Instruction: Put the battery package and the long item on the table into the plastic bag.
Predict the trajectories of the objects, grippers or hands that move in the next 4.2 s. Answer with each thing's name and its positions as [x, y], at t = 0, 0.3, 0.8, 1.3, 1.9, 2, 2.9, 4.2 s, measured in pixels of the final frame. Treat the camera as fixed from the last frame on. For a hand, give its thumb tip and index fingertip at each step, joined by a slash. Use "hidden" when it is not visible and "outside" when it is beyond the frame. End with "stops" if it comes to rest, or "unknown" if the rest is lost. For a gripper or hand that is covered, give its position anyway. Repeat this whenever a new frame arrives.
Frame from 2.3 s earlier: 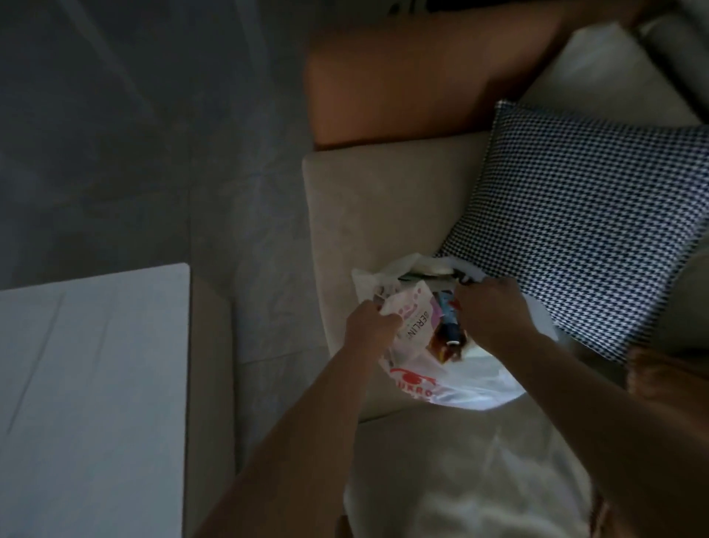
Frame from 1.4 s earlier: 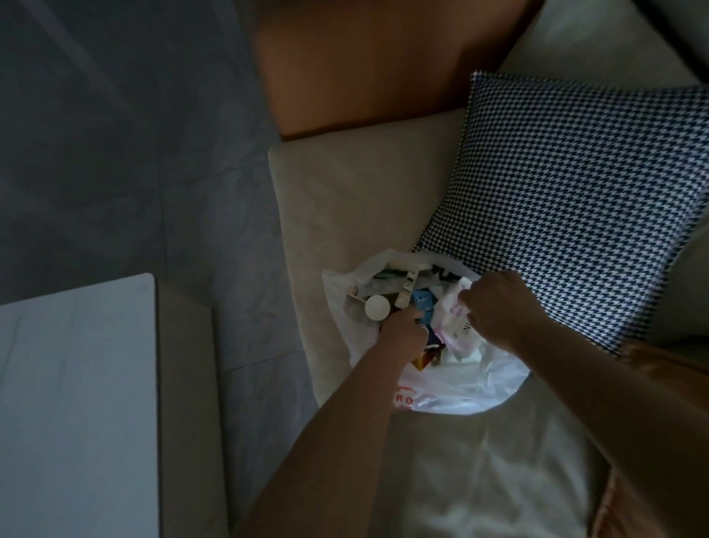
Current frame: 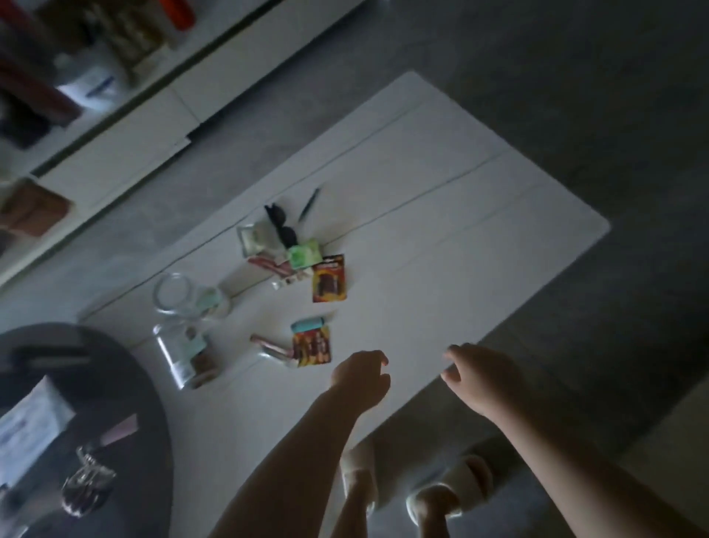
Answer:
red and yellow battery pack: [311, 346] [311, 346] [311, 346] [311, 346] [311, 346] [311, 346] [324, 339] [410, 305]
red and yellow battery pack: [329, 278] [329, 278] [329, 278] [329, 278] [325, 277] [325, 277] [347, 284] [474, 296]
small teal lighter: [307, 324] [307, 324] [307, 324] [301, 327] [334, 282] [333, 282] [358, 288] [499, 299]
pink and white stick packets: [273, 349] [273, 349] [280, 352] [284, 349] [282, 327] [282, 328] [298, 327] [395, 274]
left hand: [386, 370]/[387, 359] [317, 363]/[311, 353] [276, 348]/[271, 326] [278, 343]/[272, 331] [287, 340]/[279, 330] [284, 344]/[274, 335] [308, 342]/[300, 339] [397, 286]/[388, 287]
right hand: [441, 361]/[442, 346] [353, 344]/[363, 338] [294, 329]/[296, 312] [298, 329]/[301, 321] [318, 289]/[341, 277] [317, 288]/[341, 278] [343, 297]/[362, 292] [470, 304]/[481, 298]

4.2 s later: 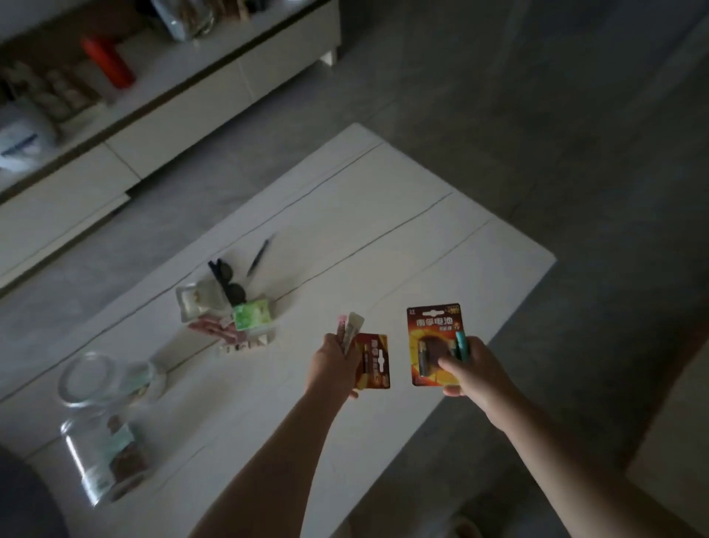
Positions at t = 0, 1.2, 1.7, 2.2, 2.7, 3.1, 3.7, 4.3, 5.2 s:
red and yellow battery pack: [370, 362] outside outside outside outside outside outside outside hidden
red and yellow battery pack: [435, 345] outside outside outside outside outside outside hidden hidden
small teal lighter: [462, 345] outside outside outside outside outside outside hidden hidden
pink and white stick packets: [349, 331] outside outside outside outside outside outside outside hidden
left hand: [354, 342]/[345, 343] outside outside outside outside outside outside outside outside
right hand: [433, 354]/[444, 345] outside outside outside outside outside outside outside outside

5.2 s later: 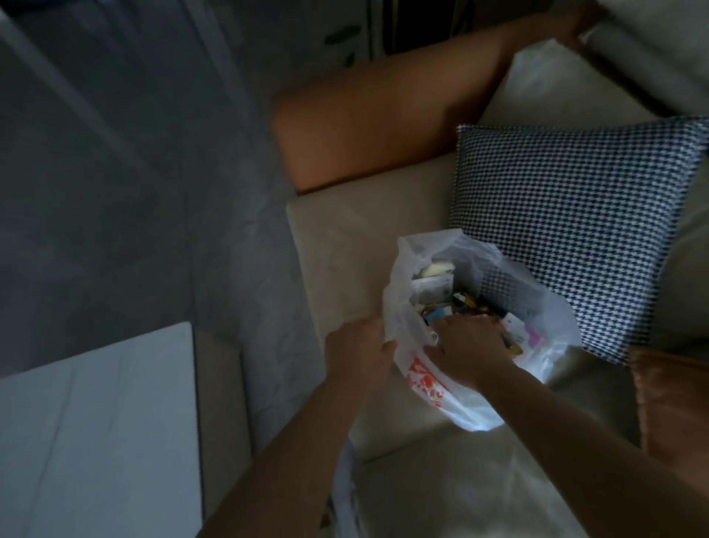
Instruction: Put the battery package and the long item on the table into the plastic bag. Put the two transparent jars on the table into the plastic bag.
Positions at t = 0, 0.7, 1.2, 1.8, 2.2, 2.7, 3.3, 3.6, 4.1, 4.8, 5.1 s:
clear jar with brown snacks: hidden hidden outside outside outside outside outside outside outside [343, 381] [480, 283]
clear jar with pale snacks: hidden hidden outside outside outside outside outside outside outside [482, 391] [558, 306]
left hand: [393, 333]/[381, 323] [193, 491]/[189, 490] outside outside outside outside outside outside outside [370, 437]/[337, 300] [480, 317]/[487, 219]
right hand: [417, 335]/[426, 319] [206, 475]/[230, 442] outside outside outside outside outside outside outside [468, 434]/[495, 310] [531, 333]/[586, 238]

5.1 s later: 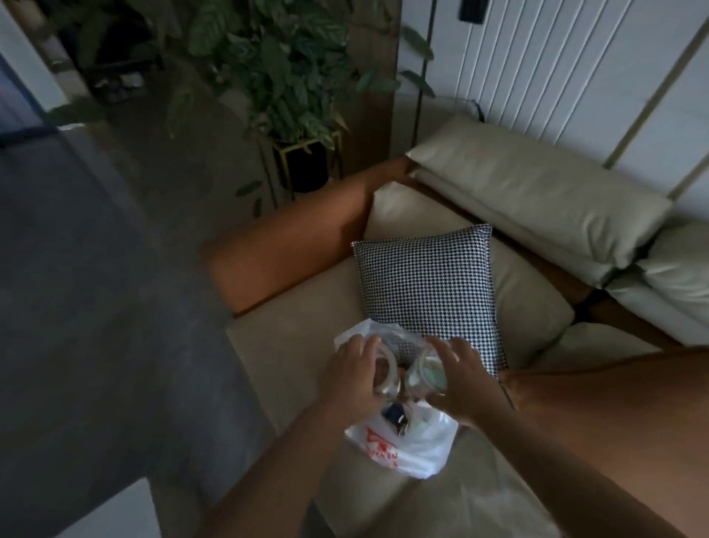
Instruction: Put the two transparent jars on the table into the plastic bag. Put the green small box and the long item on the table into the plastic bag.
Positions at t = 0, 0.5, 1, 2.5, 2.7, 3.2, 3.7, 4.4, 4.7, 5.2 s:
clear jar with brown snacks: [383, 374] [384, 351] [376, 360] [375, 373] stops
clear jar with pale snacks: [425, 374] [410, 355] [409, 381] [402, 371] stops
left hand: [390, 393]/[378, 332] [383, 361]/[392, 321] [384, 375]/[395, 344] outside outside outside outside outside outside outside
right hand: [418, 394]/[428, 331] [399, 369]/[408, 324] [417, 407]/[412, 375] outside outside outside outside outside outside outside

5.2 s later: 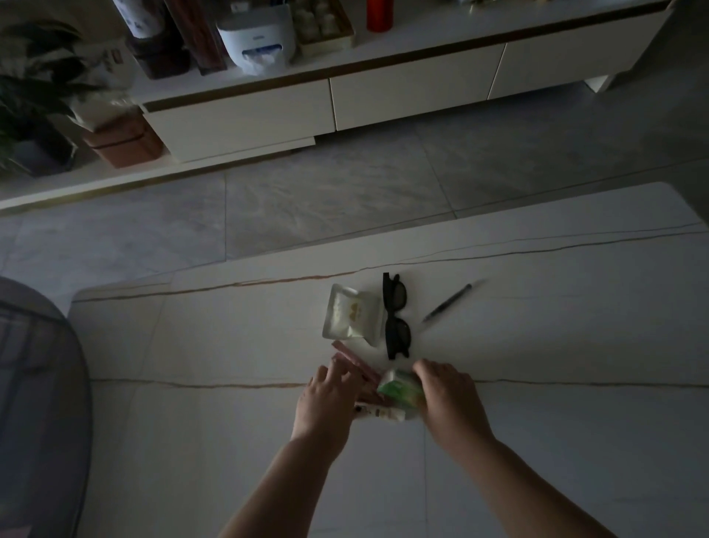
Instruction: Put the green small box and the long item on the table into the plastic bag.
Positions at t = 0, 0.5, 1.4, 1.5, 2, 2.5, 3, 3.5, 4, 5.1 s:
small green pack: [401, 389] [453, 391] [639, 531] outside hidden hidden hidden hidden hidden hidden
long white sachet: [379, 413] [371, 409] [520, 461] [620, 491] hidden hidden hidden hidden hidden hidden
left hand: [360, 402]/[360, 362] [348, 419]/[350, 412] [528, 479]/[479, 469] [633, 506]/[544, 490] unknown
right hand: [423, 425]/[416, 393] [454, 402]/[459, 393] outside/[634, 537] outside unknown

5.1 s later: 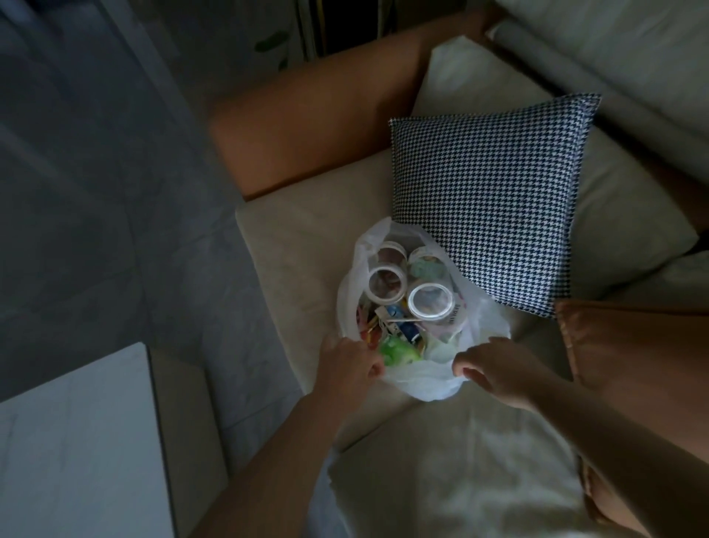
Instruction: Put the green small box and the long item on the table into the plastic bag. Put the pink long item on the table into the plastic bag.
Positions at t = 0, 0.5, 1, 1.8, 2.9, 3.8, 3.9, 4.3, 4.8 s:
long pink stick packets: outside outside outside outside outside outside outside outside [63, 471]
red and white sachet: outside outside outside outside outside outside outside outside [171, 412]
left hand: [376, 361]/[381, 366] [356, 365]/[368, 342] [245, 424]/[247, 413] outside outside outside outside outside [51, 472]/[49, 479]
right hand: [457, 361]/[447, 362] [415, 355]/[407, 340] [257, 408]/[272, 386] outside outside outside outside outside [131, 442]/[146, 431]

